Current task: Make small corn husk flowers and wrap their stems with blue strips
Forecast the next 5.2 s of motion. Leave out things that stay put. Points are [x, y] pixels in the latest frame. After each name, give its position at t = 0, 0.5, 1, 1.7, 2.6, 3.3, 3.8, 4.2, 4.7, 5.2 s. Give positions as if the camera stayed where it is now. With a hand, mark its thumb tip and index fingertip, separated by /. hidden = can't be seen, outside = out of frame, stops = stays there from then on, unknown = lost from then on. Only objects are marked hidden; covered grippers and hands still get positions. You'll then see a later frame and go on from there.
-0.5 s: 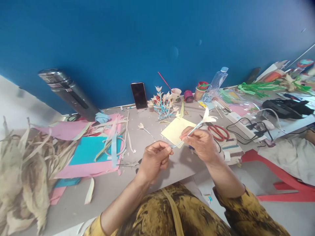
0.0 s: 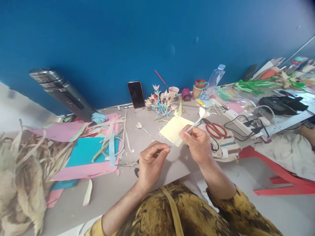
corn husk flower with long blue stem: [188, 130] [189, 130] [183, 133] [183, 133] [184, 135] [182, 136] [168, 135] [166, 134] [170, 139] [175, 135]
left hand: [169, 149]/[170, 151] [165, 152]/[167, 154] [162, 146]/[166, 151] [163, 152]/[166, 157] [162, 152]/[164, 155] [160, 155]/[163, 157] [155, 154]/[154, 158] [154, 155]/[153, 159] [153, 155]/[156, 159] [139, 151]/[144, 154]
right hand: [179, 132]/[184, 141] [179, 131]/[187, 141] [173, 136]/[182, 144] [172, 134]/[183, 144] [170, 141]/[180, 149] [168, 139]/[179, 151] [167, 138]/[166, 145] [157, 145]/[161, 150] [161, 146]/[168, 153] [167, 139]/[173, 146]

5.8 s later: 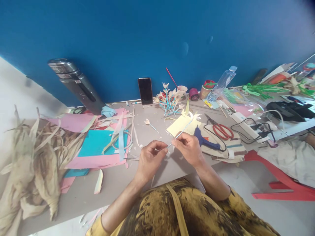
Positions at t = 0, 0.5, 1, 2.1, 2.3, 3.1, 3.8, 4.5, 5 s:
corn husk flower with long blue stem: [181, 132] [183, 133] [182, 135] [179, 134] [181, 135] [179, 135] [181, 144] [181, 149] [179, 141]
left hand: [168, 149]/[167, 149] [163, 149]/[165, 153] [168, 152]/[167, 157] [165, 151]/[166, 156] [164, 152]/[166, 156] [167, 153]/[166, 159] [166, 162]/[168, 165] [175, 173]/[172, 175] [169, 169]/[167, 166]

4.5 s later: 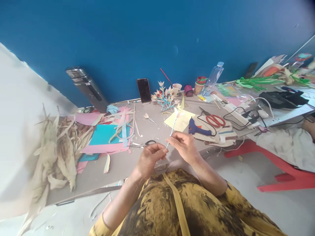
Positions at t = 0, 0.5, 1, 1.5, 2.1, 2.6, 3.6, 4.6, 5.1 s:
corn husk flower with long blue stem: [172, 130] [171, 126] [169, 119] [155, 109] [144, 109] [142, 110] [144, 112] [151, 115] [149, 115]
corn husk flower with short blue stem: [149, 118] [149, 118] [149, 118] [149, 118] [148, 119] [149, 120] [161, 105] [160, 106] [161, 111]
left hand: [167, 149]/[166, 153] [163, 148]/[162, 147] [153, 132]/[153, 141] [153, 125]/[152, 129] [144, 120]/[146, 125] [145, 122]/[146, 126] [146, 123]/[146, 127] [151, 127]/[151, 130] [151, 127]/[150, 130]
right hand: [167, 139]/[172, 146] [166, 131]/[172, 139] [164, 124]/[170, 131] [150, 114]/[158, 120] [149, 117]/[151, 122] [149, 119]/[150, 123] [153, 109]/[156, 113] [151, 113]/[154, 113] [150, 114]/[151, 115]

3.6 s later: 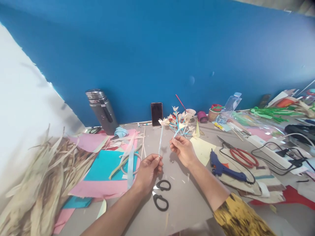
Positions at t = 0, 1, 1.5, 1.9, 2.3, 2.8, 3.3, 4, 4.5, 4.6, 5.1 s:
corn husk flower with long blue stem: [160, 140] [168, 145] [166, 145] [168, 143] [167, 147] [162, 153] [165, 156] [165, 154] [161, 150] stops
corn husk flower with short blue stem: [178, 132] [177, 133] [178, 140] [179, 138] [177, 139] [172, 144] [175, 143] [175, 142] [174, 147] [174, 147] [171, 145]
left hand: [162, 157]/[161, 160] [169, 162]/[167, 165] [168, 161]/[166, 165] [162, 160]/[161, 156] [157, 152]/[155, 155] [160, 156]/[159, 159] [165, 162]/[168, 166] [162, 159]/[166, 163] [166, 159]/[163, 163] stops
right hand: [172, 139]/[174, 142] [169, 143]/[172, 144] [168, 145]/[169, 146] [169, 145]/[172, 146] [167, 149]/[169, 149] [163, 154]/[165, 155] [166, 155]/[168, 155] [165, 154]/[168, 153] [163, 156]/[164, 155] [163, 156]/[164, 155] [164, 152]/[164, 157]

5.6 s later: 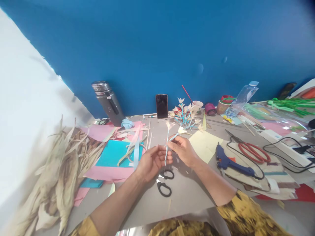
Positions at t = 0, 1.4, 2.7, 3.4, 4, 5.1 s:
corn husk flower with long blue stem: [167, 142] [169, 146] [168, 146] [168, 145] [170, 140] [156, 133]
corn husk flower with short blue stem: [176, 135] [173, 141] [175, 138] [176, 137] [179, 136] [159, 130]
left hand: [163, 145]/[167, 151] [167, 155]/[172, 157] [171, 156]/[169, 161] [167, 154]/[169, 161] [167, 154]/[168, 158] [161, 144]/[161, 145]
right hand: [167, 143]/[169, 145] [169, 148]/[168, 148] [168, 146]/[172, 149] [169, 145]/[171, 146] [172, 142]/[175, 146] [162, 151]/[161, 150]

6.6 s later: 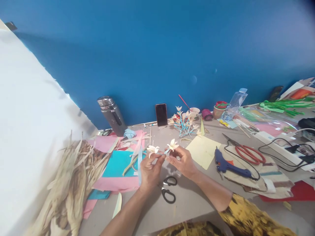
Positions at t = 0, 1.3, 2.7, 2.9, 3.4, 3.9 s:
corn husk flower with long blue stem: [157, 153] [153, 151] [153, 139] [155, 138] [154, 151] [156, 143]
corn husk flower with short blue stem: [169, 149] [166, 145] [156, 132] [159, 131] [161, 138] [162, 134]
left hand: [163, 156]/[164, 159] [161, 156]/[161, 156] [163, 153]/[161, 152] [163, 154]/[162, 154] [163, 155]/[162, 156] [165, 155]/[164, 157]
right hand: [166, 156]/[167, 155] [163, 159]/[162, 164] [163, 161]/[164, 165] [163, 161]/[164, 164] [169, 149]/[168, 156] [166, 156]/[165, 158]

